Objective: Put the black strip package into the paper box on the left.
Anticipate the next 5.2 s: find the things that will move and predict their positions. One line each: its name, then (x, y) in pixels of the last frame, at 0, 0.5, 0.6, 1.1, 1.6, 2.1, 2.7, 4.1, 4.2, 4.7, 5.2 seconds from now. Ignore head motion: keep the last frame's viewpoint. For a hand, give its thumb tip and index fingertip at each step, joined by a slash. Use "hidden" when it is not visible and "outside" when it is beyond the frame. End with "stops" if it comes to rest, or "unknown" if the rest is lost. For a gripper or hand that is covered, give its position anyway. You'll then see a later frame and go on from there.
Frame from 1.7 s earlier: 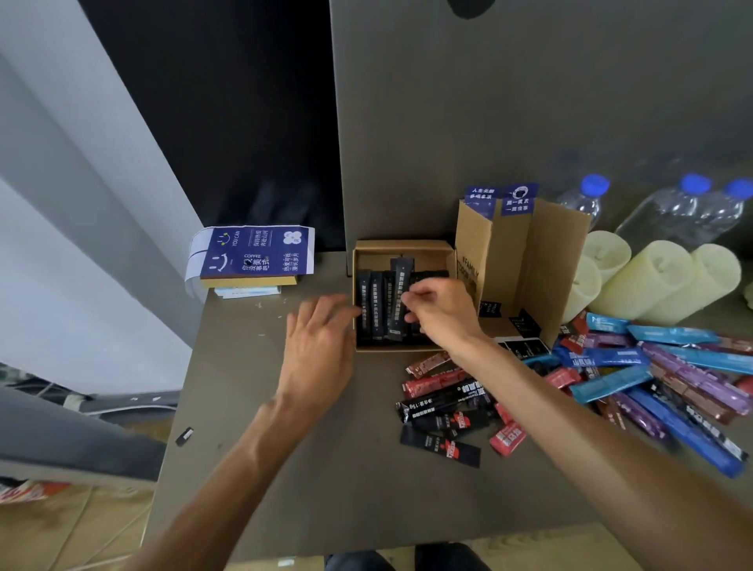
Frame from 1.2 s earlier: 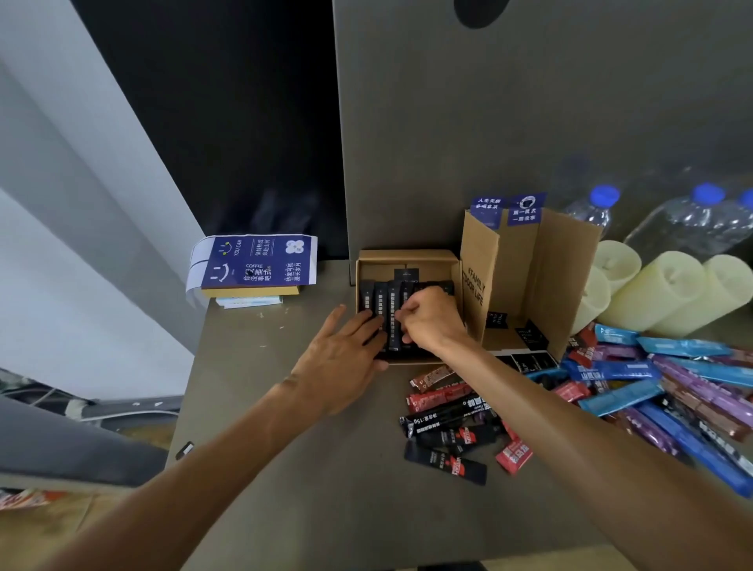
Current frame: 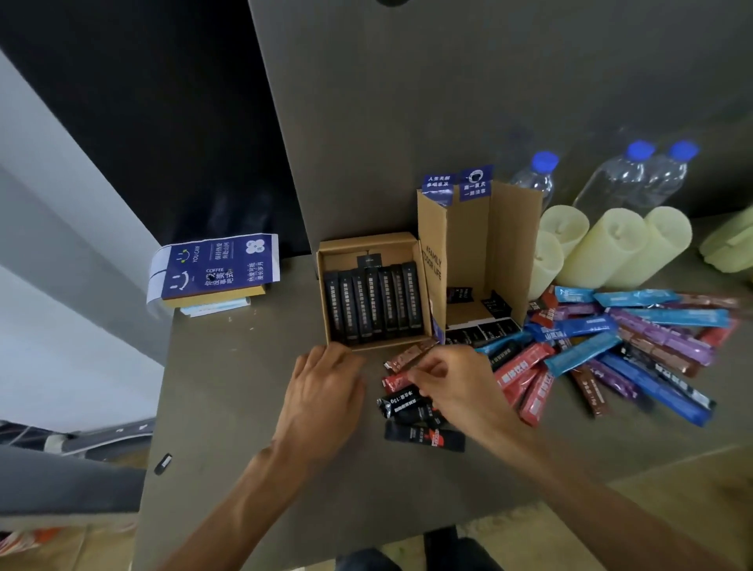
slim black strip package: (506, 352) (506, 352) (506, 352) (502, 363) (508, 347) (479, 343) (428, 332) (383, 283) (385, 283) (384, 284) (384, 298)
left hand: (355, 380)/(359, 371) (484, 385)/(478, 367) (493, 379)/(485, 356) (481, 376)/(475, 357) (475, 366)/(466, 352) (444, 366)/(442, 365) (391, 354)/(385, 342) (394, 306)/(393, 296) (398, 312)/(397, 278) (396, 312)/(393, 266) (393, 388)/(394, 386)
right hand: (408, 373)/(413, 379) (496, 394)/(495, 399) (517, 370)/(514, 368) (517, 348)/(518, 346) (555, 331)/(554, 326) (526, 317)/(521, 309) (464, 319)/(448, 294) (442, 325)/(440, 325) (442, 325)/(438, 326) (443, 326)/(440, 325) (489, 369)/(487, 367)

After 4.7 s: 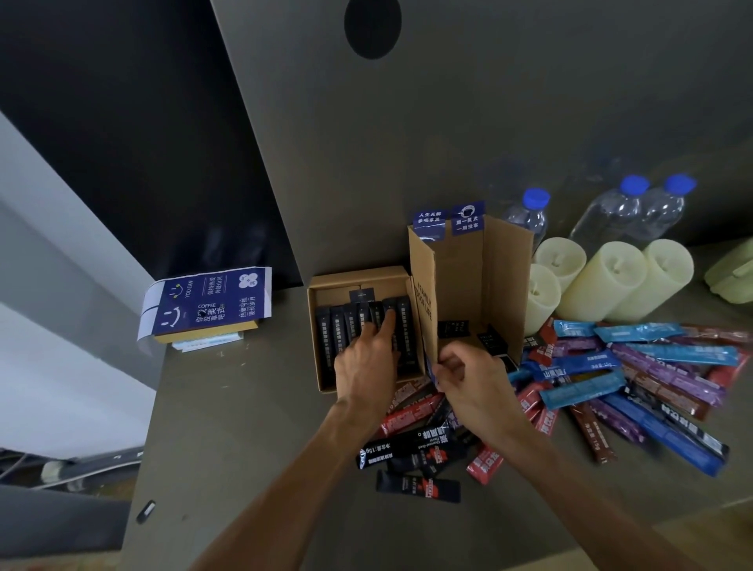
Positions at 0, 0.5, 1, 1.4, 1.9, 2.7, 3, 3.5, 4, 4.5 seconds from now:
slim black strip package: (444, 413) (444, 413) (444, 413) (439, 430) (474, 432) (438, 413) (425, 415) (364, 324) (364, 318) (365, 316)
left hand: (388, 349)/(385, 302) (383, 432)/(384, 430) (398, 463)/(409, 429) (400, 460)/(405, 439) (442, 444)/(445, 439) (404, 437)/(411, 437) (406, 441)/(411, 435) (374, 351)/(375, 346) (376, 348)/(374, 341) (379, 348)/(374, 326)
right hand: (435, 367)/(431, 366) (483, 412)/(481, 411) (470, 420)/(466, 420) (441, 401)/(450, 415) (489, 417)/(482, 424) (467, 392)/(451, 394) (442, 391)/(437, 392) (437, 367)/(437, 356) (442, 368)/(440, 359) (443, 370)/(441, 369)

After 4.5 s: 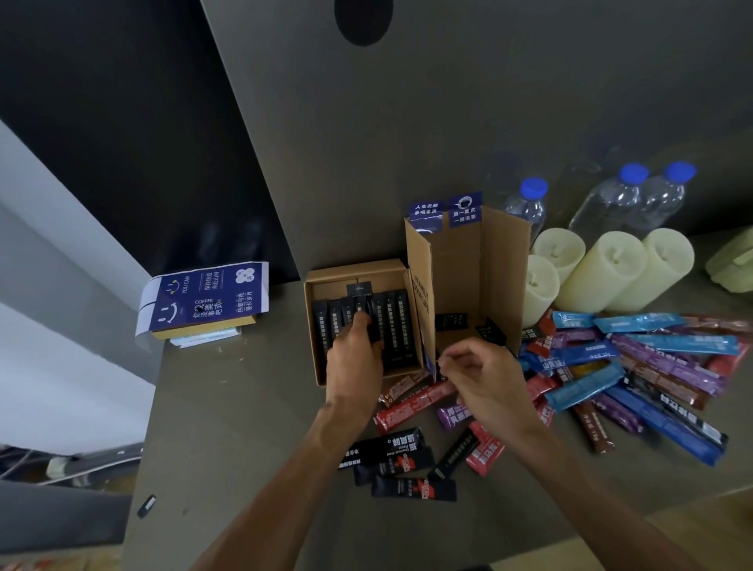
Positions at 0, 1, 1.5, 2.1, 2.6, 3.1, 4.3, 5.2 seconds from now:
slim black strip package: (362, 310) (365, 332) (365, 332) hidden hidden hidden hidden hidden
slim black strip package: (455, 454) (464, 440) (414, 415) (361, 326) (357, 322) (359, 321) (363, 332) (363, 332)
black strip package with red logo: (394, 465) (394, 465) (394, 465) (394, 465) (394, 465) (394, 465) (393, 465) (325, 326)
left hand: (377, 342)/(371, 319) (442, 450)/(440, 442) (409, 442)/(407, 448) (363, 385)/(358, 355) (366, 384)/(368, 352) (363, 385)/(365, 352) (366, 474)/(367, 461) (302, 383)/(325, 352)
right hand: (441, 363)/(439, 362) (516, 436)/(514, 442) (420, 393)/(422, 405) (372, 324)/(372, 326) (371, 327)/(375, 323) (377, 323)/(376, 324) (414, 459)/(426, 454) (330, 327)/(333, 344)

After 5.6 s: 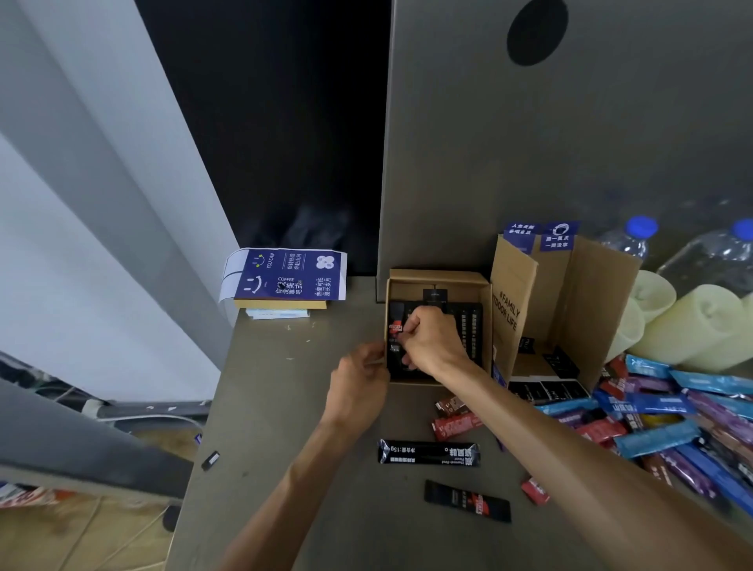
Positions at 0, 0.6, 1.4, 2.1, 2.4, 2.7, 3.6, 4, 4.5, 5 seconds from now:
black strip package with red logo: (467, 502) (467, 502) (474, 499) (412, 333) (397, 335) stops
large glossy black strip package: (428, 453) (428, 453) (428, 453) (428, 453) (428, 453) (428, 453) (429, 454) (482, 474) (604, 441) (589, 376)
left hand: (378, 372)/(392, 348) (374, 375)/(384, 353) (448, 498)/(448, 486) (373, 382)/(380, 365) (391, 357)/(384, 351) (392, 361)/(384, 353) (397, 458)/(403, 441) (444, 484)/(451, 476) (578, 478)/(577, 464) (555, 425)/(552, 404)
right hand: (403, 334)/(405, 331) (405, 338)/(409, 339) (505, 502)/(507, 502) (418, 332)/(415, 339) (402, 341)/(403, 335) (401, 342)/(404, 337) (471, 446)/(466, 440) (518, 467)/(519, 469) (608, 444)/(618, 455) (577, 394)/(582, 403)

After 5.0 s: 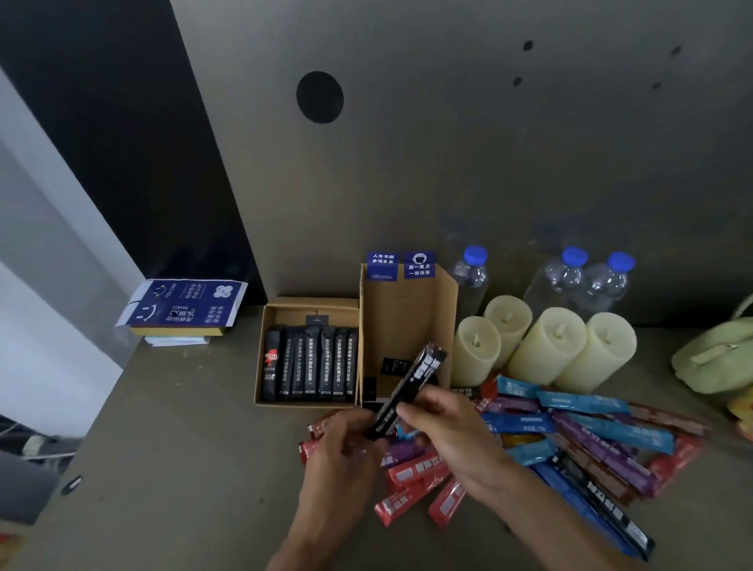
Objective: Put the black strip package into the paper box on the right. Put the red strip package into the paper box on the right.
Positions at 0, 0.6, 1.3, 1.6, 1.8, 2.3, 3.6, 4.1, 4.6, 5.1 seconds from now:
large glossy black strip package: (406, 392) (375, 345) (373, 343) (371, 335) stops
red strip package: (309, 451) (309, 451) (309, 451) (309, 451) (359, 435) (350, 452) (393, 332) (381, 332) (384, 330) (383, 324)
left hand: (380, 441)/(376, 419) (357, 389)/(361, 369) (359, 389)/(361, 372) (331, 423)/(341, 414) (323, 451)/(334, 439) (310, 474)/(323, 475) (355, 395)/(363, 392) (357, 392)/(359, 380) stops
right hand: (396, 409)/(397, 418) (379, 344)/(379, 342) (379, 343)/(380, 344) (388, 364)/(382, 359) (409, 414)/(405, 411) (401, 459)/(397, 455) (396, 341)/(392, 341) (388, 340)/(390, 337) (396, 342)/(390, 342) (380, 344)/(385, 343)

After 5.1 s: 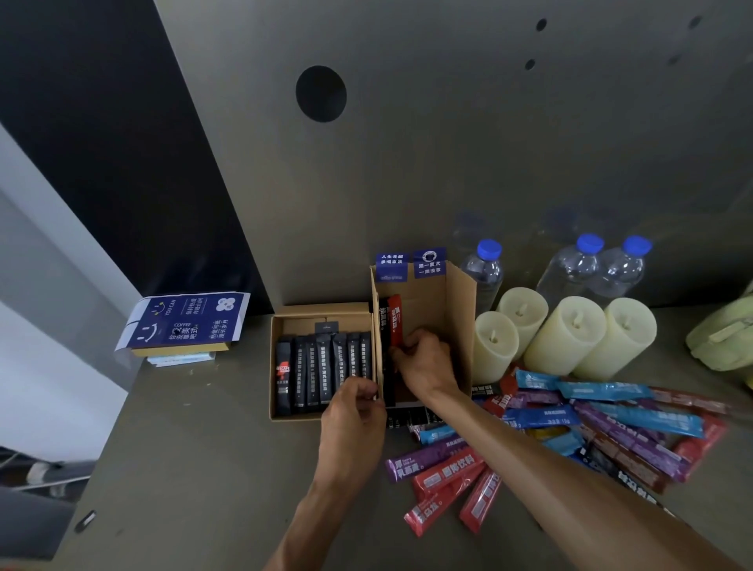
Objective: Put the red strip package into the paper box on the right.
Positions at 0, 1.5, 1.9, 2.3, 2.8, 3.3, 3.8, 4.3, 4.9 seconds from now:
brown strip package: hidden (349, 501) (400, 472) (436, 437) (443, 325) (440, 324) (440, 325) (445, 335) (445, 335)
red strip package with white lettering: (448, 471) (448, 471) (448, 471) (448, 471) (448, 471) (448, 471) (448, 471) (448, 471) (471, 480)
left hand: (375, 400)/(379, 387) (301, 519)/(316, 517) (364, 505)/(383, 520) (422, 485)/(431, 487) (439, 360)/(435, 349) (436, 354)/(437, 346) (432, 356)/(434, 340) (447, 471)/(443, 456) (447, 492)/(450, 491)
right hand: (394, 347)/(399, 346) (423, 473)/(420, 476) (414, 469)/(404, 473) (425, 453)/(420, 449) (470, 380)/(470, 386) (467, 380)/(469, 385) (467, 378)/(470, 384) (501, 425)/(496, 418) (508, 447)/(506, 437)

